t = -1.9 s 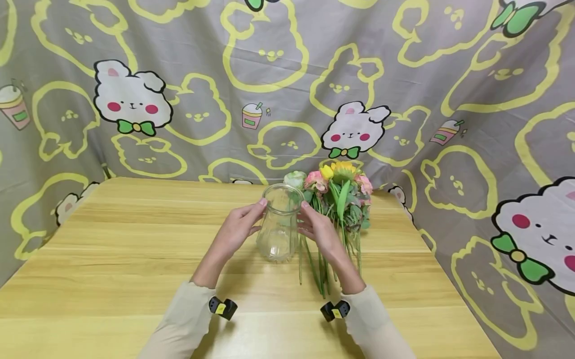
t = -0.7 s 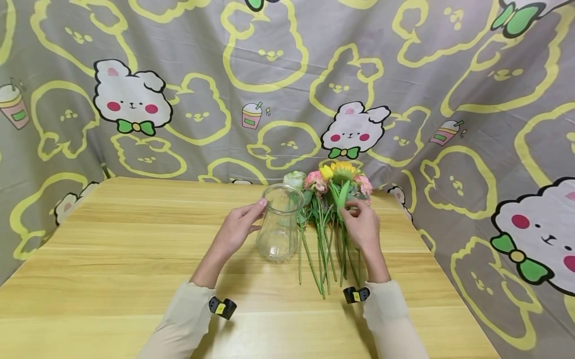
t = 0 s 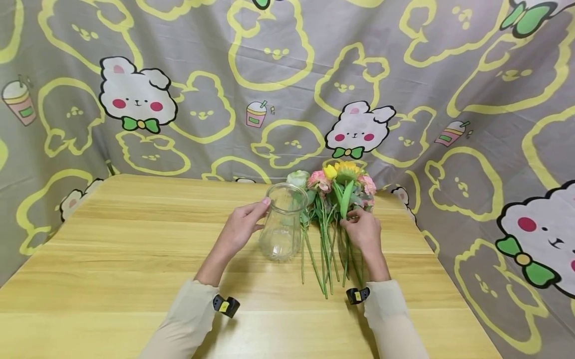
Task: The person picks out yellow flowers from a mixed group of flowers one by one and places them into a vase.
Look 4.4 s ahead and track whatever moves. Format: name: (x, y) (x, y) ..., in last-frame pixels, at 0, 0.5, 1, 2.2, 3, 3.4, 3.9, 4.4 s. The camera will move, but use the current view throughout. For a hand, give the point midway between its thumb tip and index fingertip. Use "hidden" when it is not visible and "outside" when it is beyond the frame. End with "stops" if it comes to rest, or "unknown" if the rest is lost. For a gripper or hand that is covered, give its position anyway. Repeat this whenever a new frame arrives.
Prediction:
yellow tulip: (343, 203) (343, 204) (343, 204) (339, 199) (333, 187) (331, 171) (331, 139) (342, 108)
right hand: (346, 218) (344, 219) (345, 219) (340, 215) (335, 207) (333, 190) (334, 163) (337, 130)

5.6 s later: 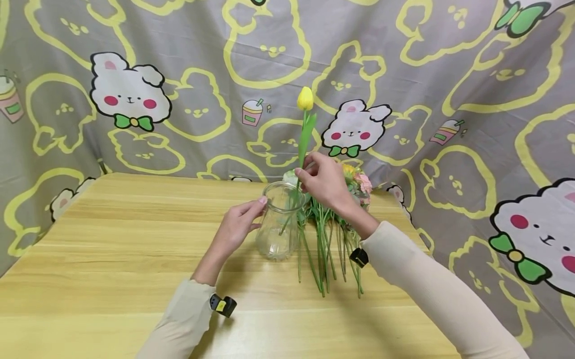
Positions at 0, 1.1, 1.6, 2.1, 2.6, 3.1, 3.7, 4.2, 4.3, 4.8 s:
yellow tulip: (304, 146) (283, 170) (277, 175) stops
right hand: (298, 171) (283, 194) (279, 199) (279, 200) (281, 197) (282, 192) (305, 171) (324, 172) (327, 175) (338, 191)

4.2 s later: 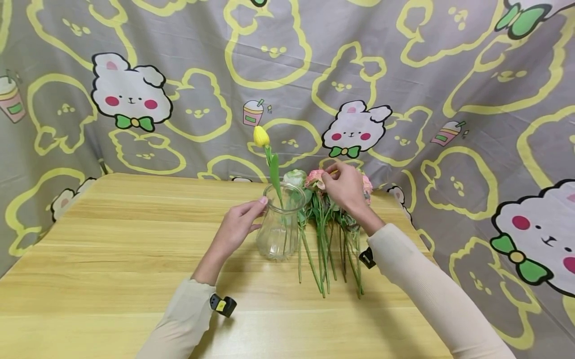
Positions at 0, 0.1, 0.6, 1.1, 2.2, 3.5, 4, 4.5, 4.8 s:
sunflower with bare stem: (343, 175) (343, 175) (343, 175) (343, 177) (342, 177) (343, 165) (339, 152) (332, 137) (330, 122)
right hand: (324, 173) (327, 175) (338, 191) (343, 205) (342, 205) (346, 196) (339, 182) (331, 169) (330, 157)

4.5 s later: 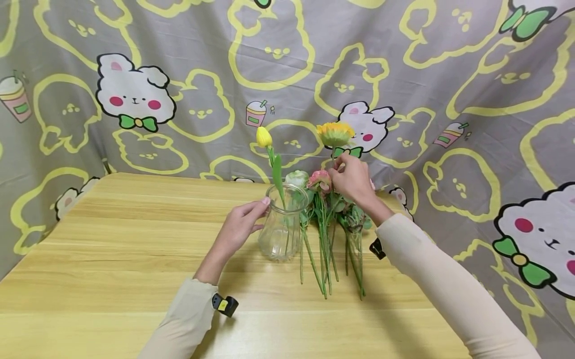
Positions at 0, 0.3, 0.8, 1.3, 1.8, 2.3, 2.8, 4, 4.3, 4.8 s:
sunflower with bare stem: (336, 138) (334, 122) (354, 85) (368, 58) (365, 68) (335, 99) (318, 118) (297, 147) (292, 146) (287, 143)
right hand: (333, 170) (333, 158) (343, 124) (349, 102) (343, 112) (318, 137) (303, 157) (287, 180) stops

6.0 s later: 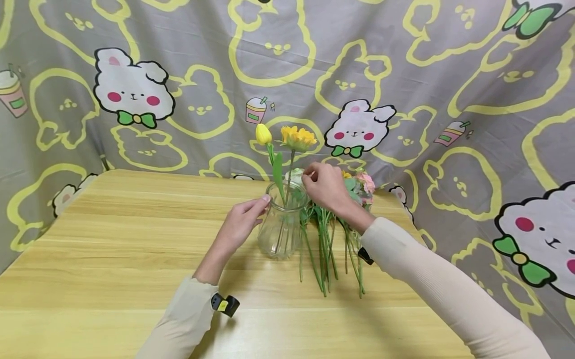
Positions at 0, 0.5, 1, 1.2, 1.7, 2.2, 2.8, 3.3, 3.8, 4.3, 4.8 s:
pink flower sprig with leaves: (319, 180) (319, 180) (319, 180) (319, 180) (319, 180) (321, 179) (322, 176) (333, 165) (364, 158) (368, 174) (366, 182)
right hand: (303, 175) (307, 175) (325, 190) (330, 206) (327, 229) (324, 225) (327, 221) (337, 215) (355, 208) (357, 220) (349, 224)

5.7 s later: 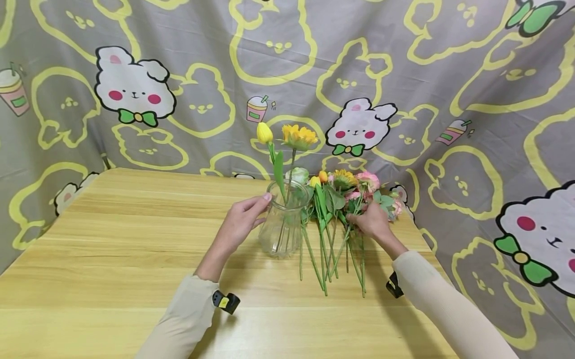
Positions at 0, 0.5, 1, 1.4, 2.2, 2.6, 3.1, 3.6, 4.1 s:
sunflower with leafy stem: (343, 179) (343, 179) (343, 179) (343, 179) (344, 179) (345, 178) (345, 177) (338, 164) (342, 145)
right hand: (355, 215) (342, 214) (336, 225) (333, 224) (342, 221) (344, 220) (342, 217) (338, 208) (339, 197)

